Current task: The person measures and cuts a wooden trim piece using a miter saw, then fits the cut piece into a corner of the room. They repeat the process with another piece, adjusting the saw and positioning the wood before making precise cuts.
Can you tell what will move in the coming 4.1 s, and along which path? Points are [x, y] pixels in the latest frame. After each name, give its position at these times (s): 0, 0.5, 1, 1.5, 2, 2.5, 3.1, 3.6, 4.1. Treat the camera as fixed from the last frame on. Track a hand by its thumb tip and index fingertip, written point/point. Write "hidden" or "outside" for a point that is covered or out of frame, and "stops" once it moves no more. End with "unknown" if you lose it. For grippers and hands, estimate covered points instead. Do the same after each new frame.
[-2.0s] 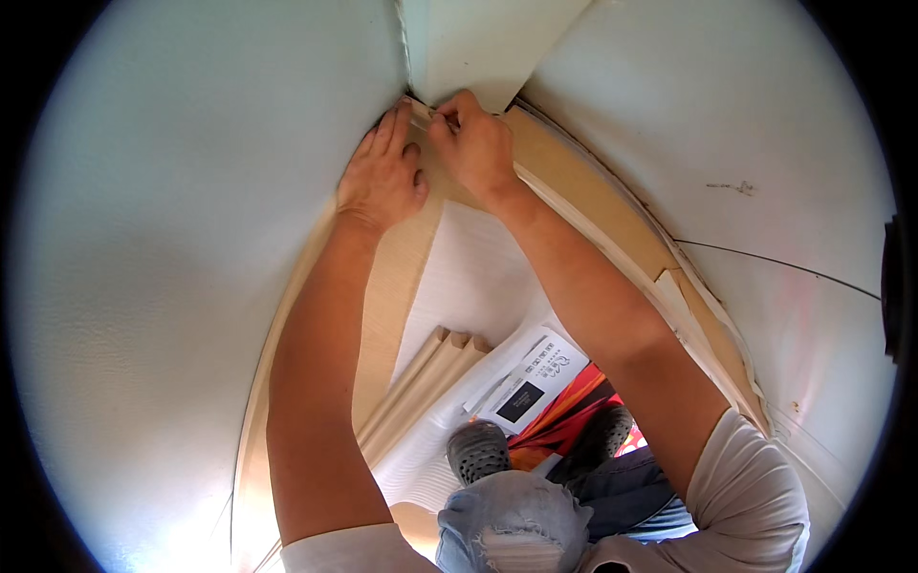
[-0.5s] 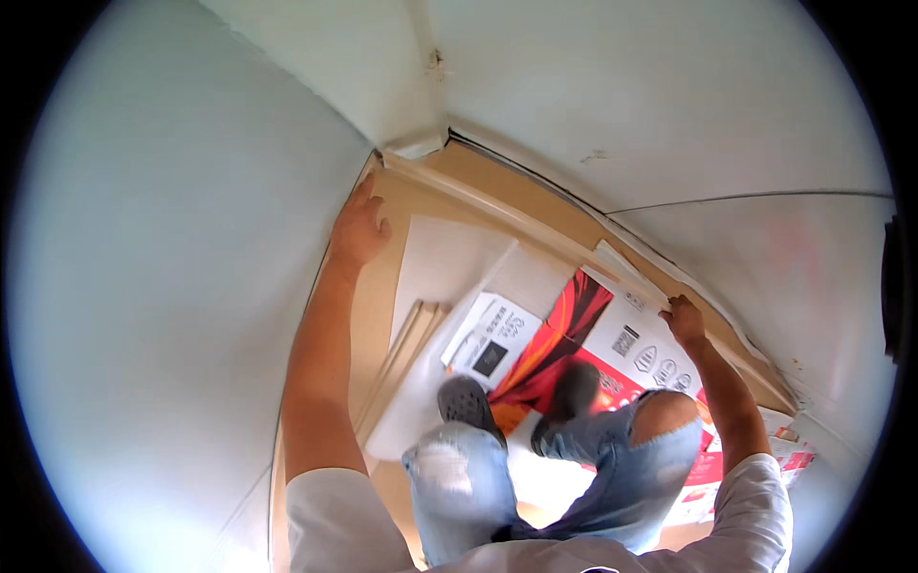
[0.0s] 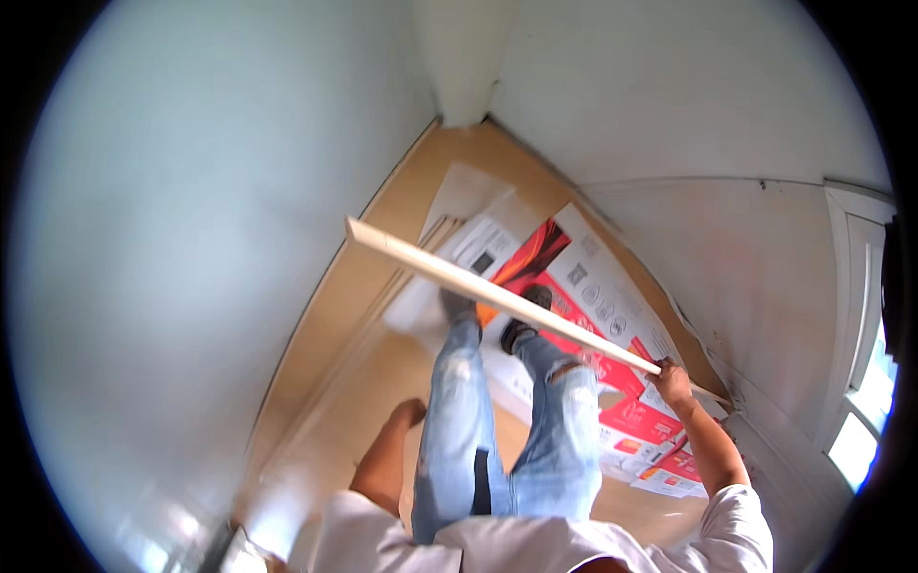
long wooden trim strip: [552, 324] [504, 305] [191, 525] [183, 516] [240, 528] [239, 533] [229, 513] [224, 521] [212, 527]
left hand: [427, 405]/[423, 408] [523, 460]/[523, 437] outside outside unknown
right hand: [647, 377]/[654, 367] [631, 434]/[646, 425] outside/[531, 563] [431, 547]/[428, 524] [345, 553]/[346, 538] [283, 547]/[282, 531] [259, 529]/[257, 516] [233, 527]/[230, 517] [218, 528]/[215, 520]

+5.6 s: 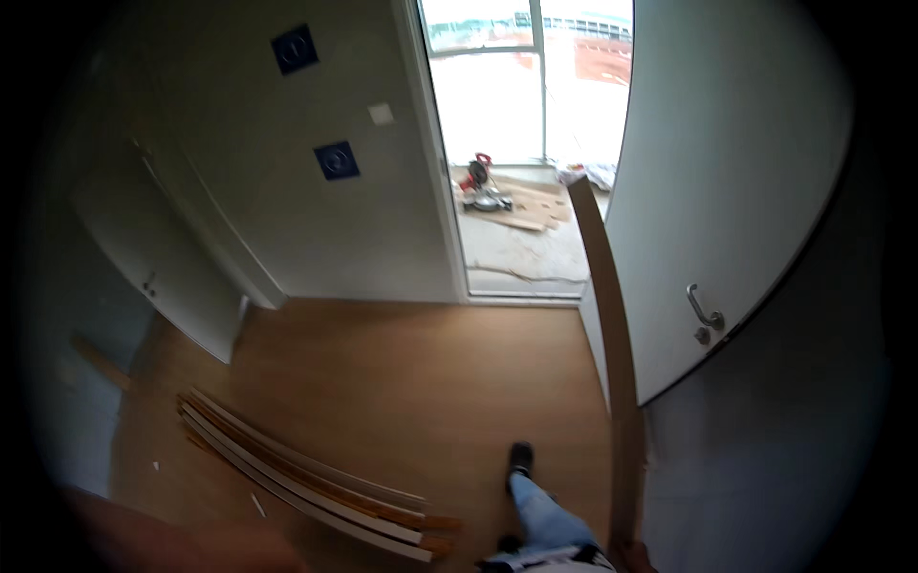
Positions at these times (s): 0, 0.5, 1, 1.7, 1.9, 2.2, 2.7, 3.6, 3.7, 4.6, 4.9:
long wooden trim strip: [620, 365] [590, 298] [569, 188] [553, 125] [548, 104] [534, 80] [516, 80] [524, 161] [541, 163] [529, 137] [524, 125]
right hand: [614, 544]/[623, 547] [602, 429]/[609, 440] [576, 285]/[584, 299] [552, 144]/[555, 156] [546, 109]/[548, 121] [528, 71]/[533, 84] [525, 94]/[528, 98] [552, 177]/[557, 183] [554, 178]/[558, 183] [566, 162]/[573, 173] [586, 150]/[590, 155]

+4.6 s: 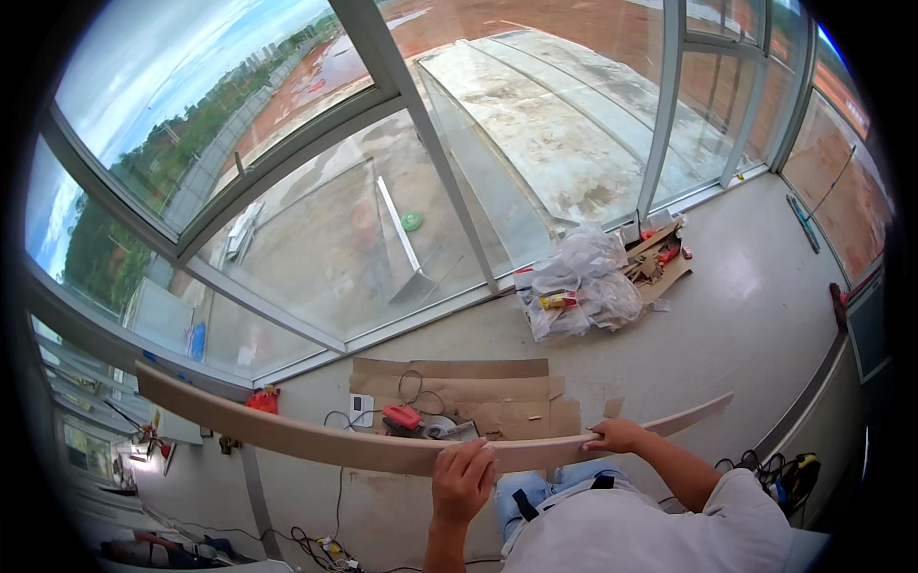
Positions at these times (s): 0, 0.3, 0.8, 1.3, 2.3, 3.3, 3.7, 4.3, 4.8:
long wooden trim strip: [480, 457] [429, 288] [463, 165] [426, 257] [429, 348] [597, 327] [794, 158] hidden [873, 266]
metal-framed awning window: [215, 100] [215, 100] [215, 100] [240, 96] [258, 99] outside stops
left hand: [490, 460]/[487, 451] [362, 362]/[358, 354] [233, 155]/[209, 156] [204, 175]/[213, 182] [203, 161]/[206, 165] [430, 201]/[430, 201] [543, 341]/[537, 347] [676, 226]/[671, 225] [731, 59]/[727, 57]
right hand: [582, 451]/[595, 440] [621, 376]/[627, 374] [626, 319]/[632, 323] [602, 345]/[614, 349] [581, 373]/[588, 373] [627, 352]/[636, 344] [793, 209]/[799, 216] unknown

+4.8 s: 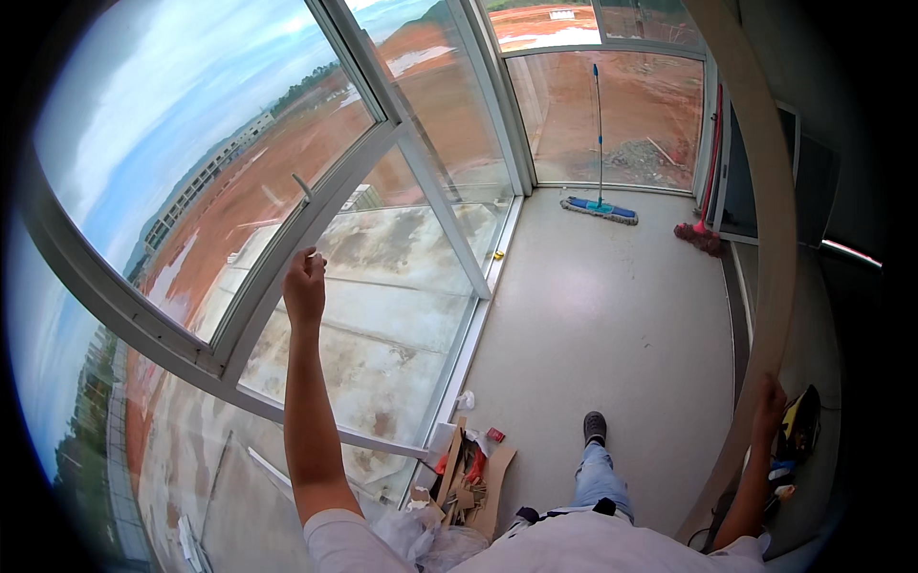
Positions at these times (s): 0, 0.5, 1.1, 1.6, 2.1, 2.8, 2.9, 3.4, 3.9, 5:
long wooden trim strip: [776, 272] [618, 216] [590, 255] [553, 295] [538, 289] [594, 194] [582, 174] [521, 113] [408, 241] outside
metal-framed awning window: [201, 158] [239, 138] [249, 160] [241, 170] [252, 139] [240, 150] [240, 150] [240, 150] [240, 150] hidden
left hand: [318, 256]/[317, 250] [280, 186]/[267, 195] [251, 201]/[254, 210] [226, 211]/[228, 222] [214, 228]/[212, 240] [519, 383]/[516, 391] [570, 423]/[573, 431] [600, 451]/[602, 452] [645, 520]/[646, 520] unknown
right hand: [767, 379]/[765, 395] [660, 349]/[667, 368] [650, 366]/[657, 375] [623, 403]/[624, 398] [594, 366]/[612, 386] [641, 271]/[652, 289] [642, 256]/[654, 271] [616, 214]/[627, 228] [596, 313]/[608, 314] [545, 559]/[536, 551]

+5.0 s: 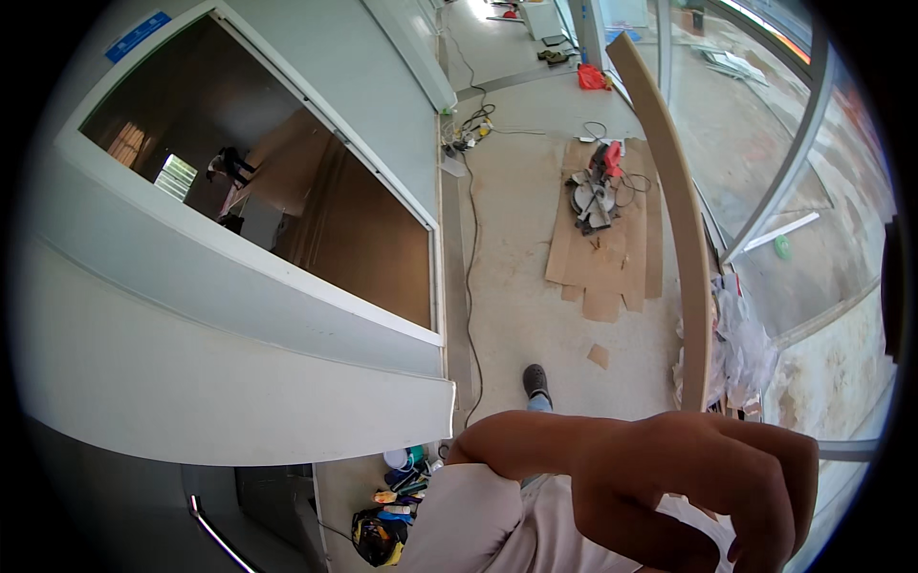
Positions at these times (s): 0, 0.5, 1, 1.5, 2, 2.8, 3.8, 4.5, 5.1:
long wooden trim strip: [691, 258] [582, 190] [554, 175] [545, 188] [529, 231] [592, 271] [612, 253] stops
left hand: outside [561, 161]/[555, 149] [535, 139]/[538, 140] [535, 151]/[533, 152] [529, 215]/[528, 215] [585, 243]/[589, 245] [605, 229]/[610, 227] [584, 250]/[582, 247] [567, 235]/[567, 232]
right hand: [659, 463]/[668, 462] [626, 408]/[637, 406] [611, 364]/[621, 364] [580, 325]/[590, 326] [528, 248]/[538, 249] [589, 283]/[595, 286] [607, 241]/[615, 237] stops

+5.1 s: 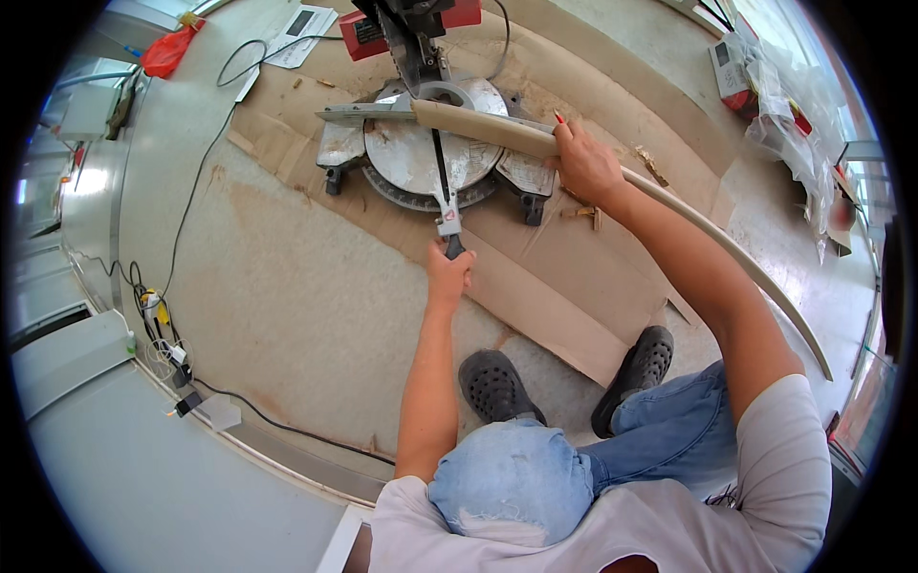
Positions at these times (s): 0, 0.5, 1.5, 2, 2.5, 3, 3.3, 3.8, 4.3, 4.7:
long wooden trim strip: [631, 179] [633, 178] [630, 177] [626, 170] [624, 169] [628, 166] [634, 168] [660, 186] stops
red miter saw: [430, 129] [434, 125] [437, 126] [436, 125] [433, 127] [434, 122] [436, 123] [436, 113] stops
left hand: [470, 253]/[452, 243] [441, 256]/[422, 238] [474, 252]/[455, 241] [472, 250]/[451, 233] [478, 249]/[458, 240] [475, 252]/[454, 234] [472, 253]/[452, 237] [478, 251]/[453, 234] [479, 257]/[454, 240] [473, 261]/[453, 244]
right hand: [552, 161]/[564, 141] [552, 161]/[563, 141] [554, 159]/[566, 140] [556, 156]/[568, 134] [555, 157]/[566, 134] [556, 156]/[563, 131] [556, 148]/[552, 122] [556, 154]/[556, 125] [553, 158]/[560, 130] [544, 168]/[557, 144]

